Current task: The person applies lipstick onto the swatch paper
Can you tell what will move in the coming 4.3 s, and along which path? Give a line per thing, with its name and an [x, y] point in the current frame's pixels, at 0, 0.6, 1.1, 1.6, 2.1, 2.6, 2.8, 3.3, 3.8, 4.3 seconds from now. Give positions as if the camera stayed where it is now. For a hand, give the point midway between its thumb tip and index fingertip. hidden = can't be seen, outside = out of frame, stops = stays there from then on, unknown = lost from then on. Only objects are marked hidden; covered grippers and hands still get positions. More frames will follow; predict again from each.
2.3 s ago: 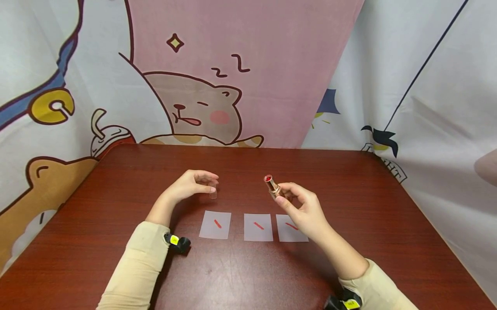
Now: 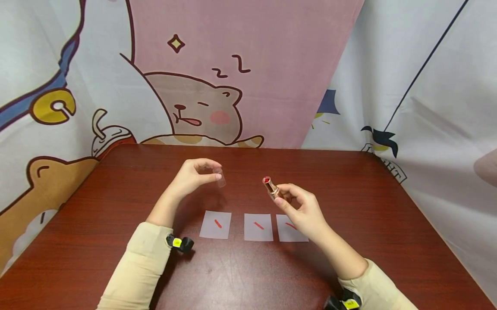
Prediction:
clear lipstick cap: [220, 177] [224, 173] [228, 169] [233, 169] [239, 172] [246, 176] [248, 177] [252, 180] [254, 182] [258, 186]
left hand: [226, 173] [227, 167] [229, 163] [233, 162] [237, 163] [244, 168] [247, 170] [252, 173] [255, 176] [258, 179]

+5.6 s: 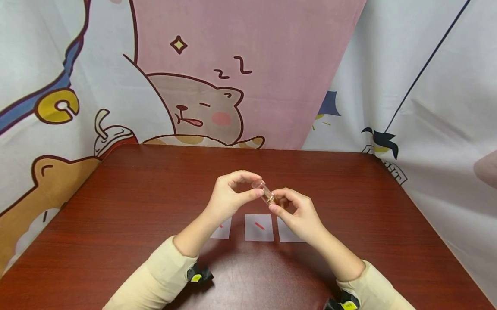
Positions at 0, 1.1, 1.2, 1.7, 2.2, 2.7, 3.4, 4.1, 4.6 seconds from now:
gold tube of red lipstick: [269, 199] [269, 200] [269, 200] [271, 197] [270, 194] [270, 187] [267, 182] [265, 187] [264, 191]
clear lipstick cap: [263, 190] [263, 191] [264, 191] [266, 186] [266, 183] [267, 177] [265, 172] [264, 175] [265, 181]
left hand: [267, 187] [268, 185] [268, 185] [270, 181] [271, 178] [273, 173] [271, 167] [271, 172] [271, 177]
right hand: [276, 204] [275, 205] [275, 205] [277, 201] [278, 196] [277, 190] [273, 184] [270, 186] [270, 190]

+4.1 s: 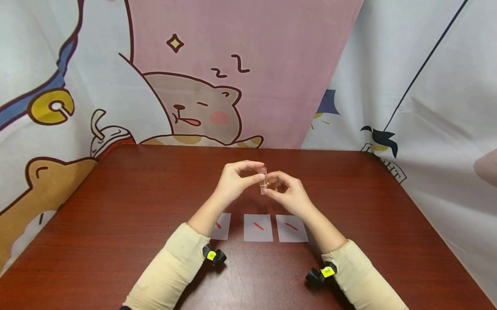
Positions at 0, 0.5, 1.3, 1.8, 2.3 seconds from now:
gold tube of red lipstick: [264, 187] [263, 191] [262, 199] stops
clear lipstick cap: [262, 176] [264, 181] [263, 190] stops
left hand: [269, 172] [270, 177] [269, 186] [270, 189] [270, 191]
right hand: [269, 186] [269, 190] [268, 199] stops

